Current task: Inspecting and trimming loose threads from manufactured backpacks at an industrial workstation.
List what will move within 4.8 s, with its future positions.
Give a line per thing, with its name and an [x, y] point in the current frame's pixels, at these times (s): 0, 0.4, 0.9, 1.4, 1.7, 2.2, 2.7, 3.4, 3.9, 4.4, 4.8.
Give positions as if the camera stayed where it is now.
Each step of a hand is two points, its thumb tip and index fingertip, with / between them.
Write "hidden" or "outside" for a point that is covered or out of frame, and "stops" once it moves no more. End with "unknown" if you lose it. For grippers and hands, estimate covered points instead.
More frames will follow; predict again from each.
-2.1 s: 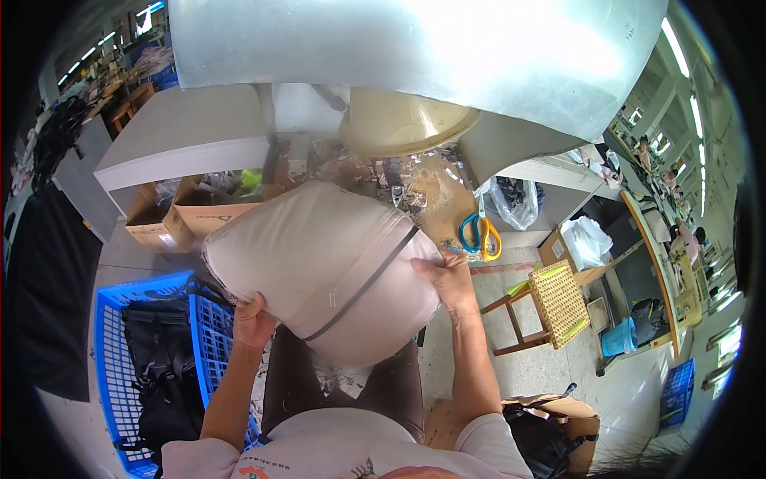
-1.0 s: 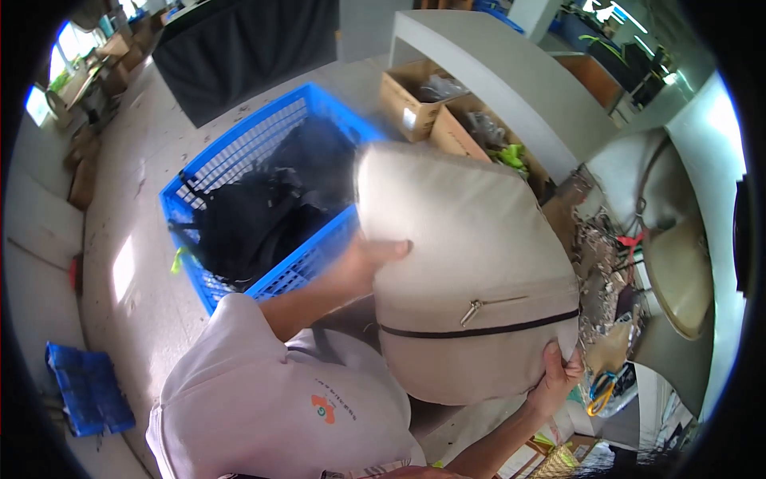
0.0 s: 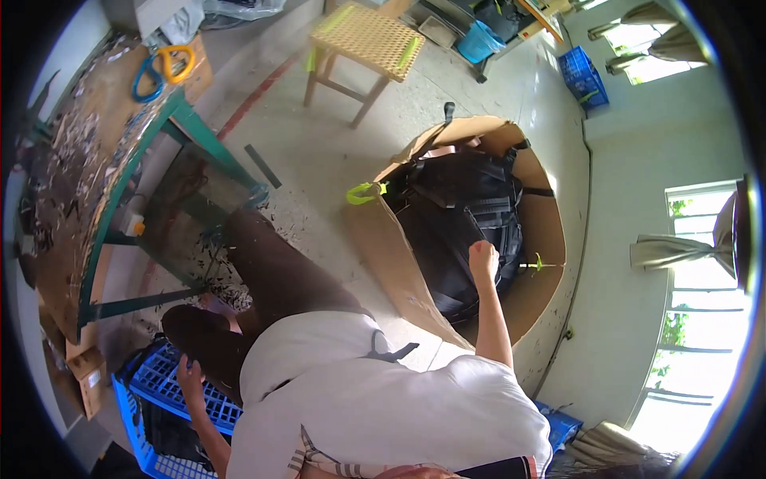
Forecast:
beige and black backpack panel: [452, 228] [436, 231] [448, 243] hidden hidden hidden [83, 431] hidden hidden hidden hidden
left hand: [195, 365]/[187, 359] [199, 318]/[190, 300] [192, 308]/[170, 276] [101, 402]/[92, 399] [68, 358]/[64, 352] [62, 336]/[58, 325] [103, 425]/[89, 412] unknown
right hand: [472, 245]/[475, 246] [464, 264]/[471, 268] [287, 387]/[271, 358] [182, 358]/[144, 317] [106, 291]/[96, 272] [123, 268]/[112, 250] [149, 326]/[127, 300] [74, 238]/[74, 230] [94, 264]/[94, 248] outside [129, 353]/[102, 346]

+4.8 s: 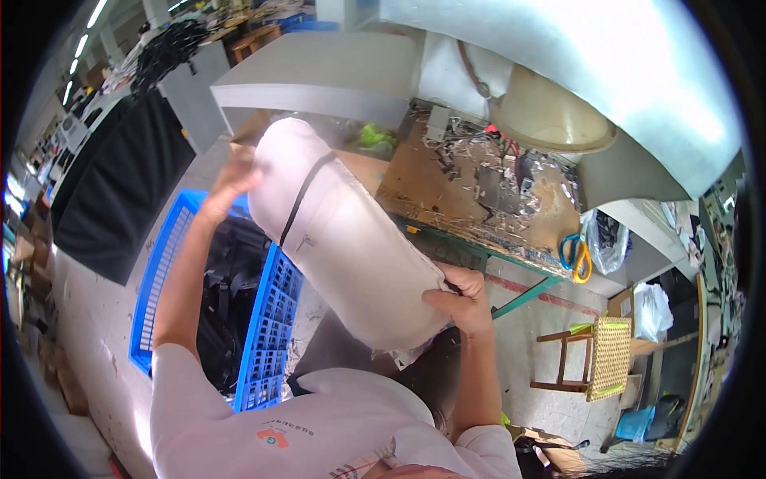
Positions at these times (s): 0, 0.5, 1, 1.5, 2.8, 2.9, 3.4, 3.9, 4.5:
beige and black backpack panel: [347, 239] [429, 238] [444, 237] [448, 245] [308, 223] [331, 213] [417, 226] [428, 230] [434, 237]
left hand: [267, 178]/[255, 148] [374, 159]/[373, 147] [402, 155]/[398, 140] [412, 161]/[410, 150] [224, 198]/[227, 191] [238, 204]/[243, 192] [340, 235]/[341, 211] [357, 245]/[359, 222] [366, 264]/[368, 236]
right hand: [424, 300]/[421, 268] [514, 292]/[517, 273] [524, 288]/[527, 272] [528, 300]/[530, 283] [376, 345]/[371, 323] [412, 322]/[407, 309] [526, 249]/[520, 254] [538, 249]/[531, 253] [547, 272]/[544, 281]

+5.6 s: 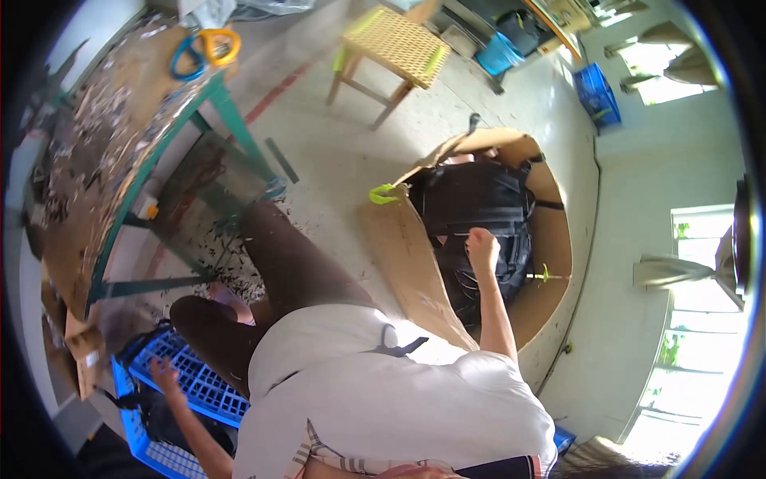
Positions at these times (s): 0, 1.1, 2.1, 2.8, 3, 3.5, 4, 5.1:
beige and black backpack panel: [473, 222] [509, 355] [41, 357] [81, 383] hidden hidden hidden hidden
left hand: [167, 362]/[159, 358] [154, 175]/[173, 144] [64, 317]/[57, 312] [121, 404]/[106, 386] [70, 372]/[57, 351] [32, 272]/[27, 246] [35, 243]/[33, 219] [114, 418]/[118, 417]
right hand: [470, 238]/[467, 236] [427, 364]/[432, 349] [109, 223]/[104, 213] [223, 314]/[211, 303] [98, 268]/[81, 233] [88, 204]/[94, 203] [96, 189]/[105, 188] [183, 416]/[130, 406]

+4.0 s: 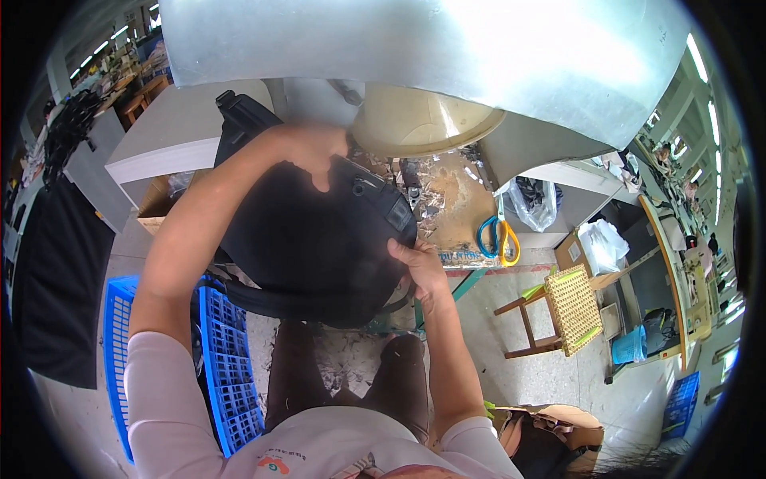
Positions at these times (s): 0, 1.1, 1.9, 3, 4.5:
beige and black backpack panel: [314, 234] [186, 301] [308, 292] [350, 281] [283, 247]
left hand: [316, 189]/[328, 175] [194, 307]/[190, 307] [244, 233]/[242, 215] [309, 219]/[307, 206] [202, 289]/[210, 265]
right hand: [391, 239]/[390, 243] [249, 382]/[229, 331] [393, 312]/[392, 290] [439, 301]/[436, 284] [400, 265]/[397, 263]

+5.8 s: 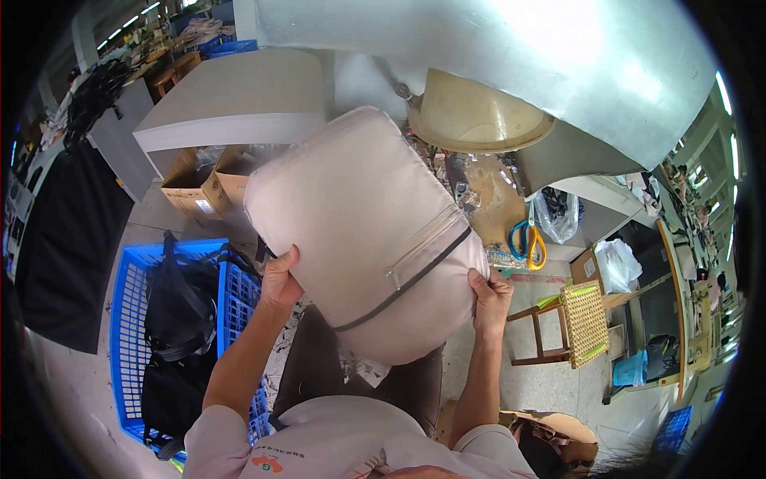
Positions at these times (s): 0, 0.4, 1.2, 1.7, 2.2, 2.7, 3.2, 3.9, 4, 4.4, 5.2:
beige and black backpack panel: [365, 237] [284, 266] hidden hidden hidden hidden hidden hidden hidden hidden hidden
beige and black backpack panel: hidden hidden outside [510, 471] [528, 475] [547, 470] [376, 311] [328, 217] [333, 211] [341, 223] [344, 266]
left hand: [291, 248]/[304, 230] [207, 297]/[216, 276] [219, 333]/[218, 332] [312, 343]/[318, 331] [338, 353]/[345, 340] [438, 323]/[446, 304] [256, 261]/[256, 238] [251, 145]/[250, 133] [256, 138]/[254, 126] [255, 166]/[253, 148] [276, 222]/[279, 213]
right hand: [471, 272]/[470, 273] [414, 296]/[412, 286] outside outside outside outside [476, 366]/[482, 347] [429, 234]/[426, 238] [431, 230]/[429, 236] [443, 260]/[441, 257] [399, 281]/[404, 272]

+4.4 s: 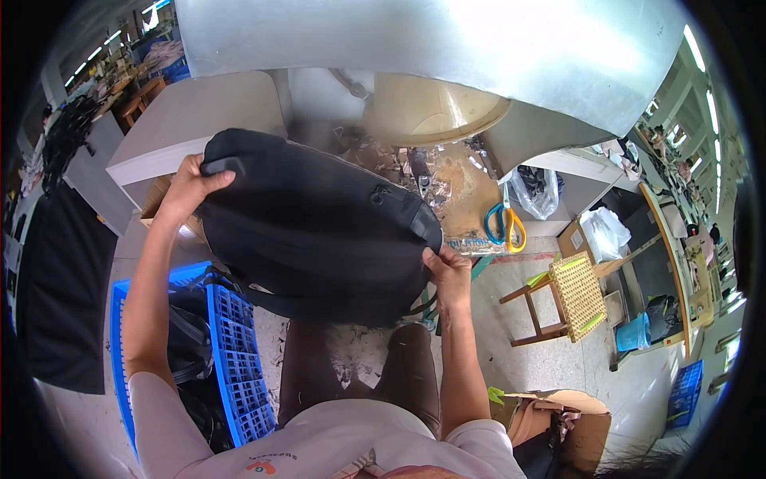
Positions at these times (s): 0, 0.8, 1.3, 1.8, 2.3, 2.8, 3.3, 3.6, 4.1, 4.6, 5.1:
beige and black backpack panel: [317, 230] [327, 271] [347, 265] [252, 378] [277, 278] [347, 256] [360, 251] [366, 259] [335, 297] [191, 324] [306, 237]
left hand: [227, 186]/[223, 168] [255, 237]/[257, 228] [278, 230]/[280, 221] [167, 272]/[190, 268] [284, 144]/[249, 168] [307, 165]/[296, 163] [336, 155]/[321, 148] [347, 169]/[339, 158] [347, 291]/[367, 248] [101, 328]/[107, 306] [223, 279]/[221, 249]
right hand: [423, 252]/[421, 249] [382, 279]/[387, 269] [408, 274]/[408, 261] [285, 309]/[281, 296] [344, 322]/[350, 308] [428, 266]/[422, 260] [442, 267]/[436, 261] [444, 283]/[440, 281] [393, 315]/[388, 300] [303, 407]/[291, 380] [414, 254]/[410, 247]

